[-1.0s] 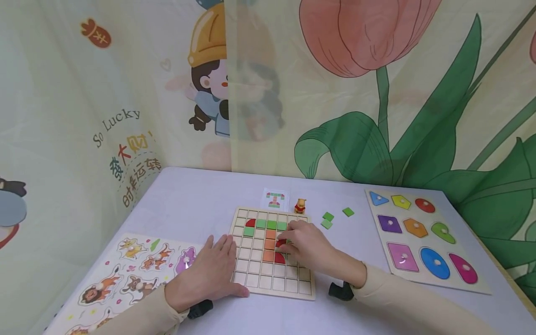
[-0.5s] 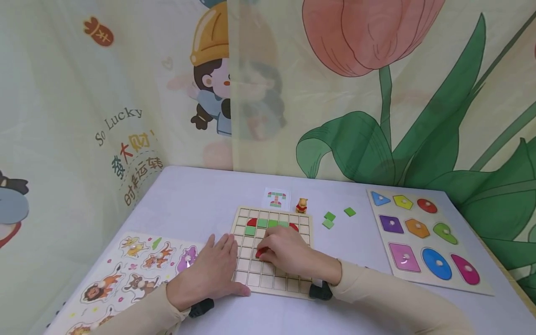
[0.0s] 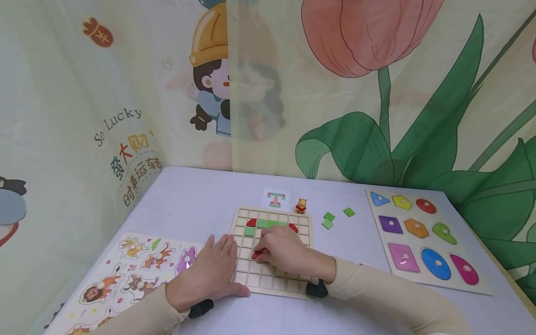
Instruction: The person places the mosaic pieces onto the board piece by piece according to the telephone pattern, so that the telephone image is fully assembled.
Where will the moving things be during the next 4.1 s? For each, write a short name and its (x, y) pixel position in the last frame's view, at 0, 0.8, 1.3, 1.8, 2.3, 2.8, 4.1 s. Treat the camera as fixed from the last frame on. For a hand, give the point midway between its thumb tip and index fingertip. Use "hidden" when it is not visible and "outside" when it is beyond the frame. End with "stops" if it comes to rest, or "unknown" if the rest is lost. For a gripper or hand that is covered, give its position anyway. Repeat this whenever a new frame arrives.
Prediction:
green square tile: (327, 224) (327, 224) (327, 224) (327, 224) (328, 224) (329, 223) (296, 235)
right hand: (252, 258) (256, 253) (288, 231) (321, 221) (326, 226) (326, 226) (293, 238)

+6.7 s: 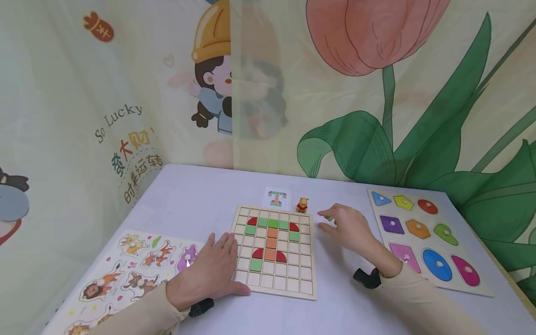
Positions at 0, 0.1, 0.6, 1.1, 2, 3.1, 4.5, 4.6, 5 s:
green square tile: (330, 218) (330, 218) (329, 216) (327, 216) (322, 217) (270, 264) stops
right hand: (318, 222) (323, 219) (331, 216) (327, 218) (321, 220) (265, 267) (280, 253) (289, 246) (324, 226)

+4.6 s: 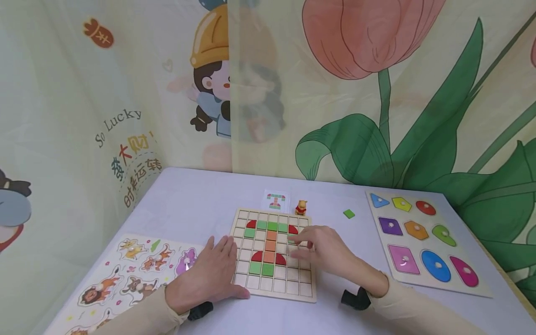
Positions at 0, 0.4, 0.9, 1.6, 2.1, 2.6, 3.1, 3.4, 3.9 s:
green square tile: (349, 214) (349, 214) (349, 214) (346, 215) (344, 217) (339, 221) (305, 241) (286, 258) hidden
right hand: (288, 248) (322, 228) (346, 217) (347, 219) (346, 220) (339, 224) (305, 243) (286, 261) unknown

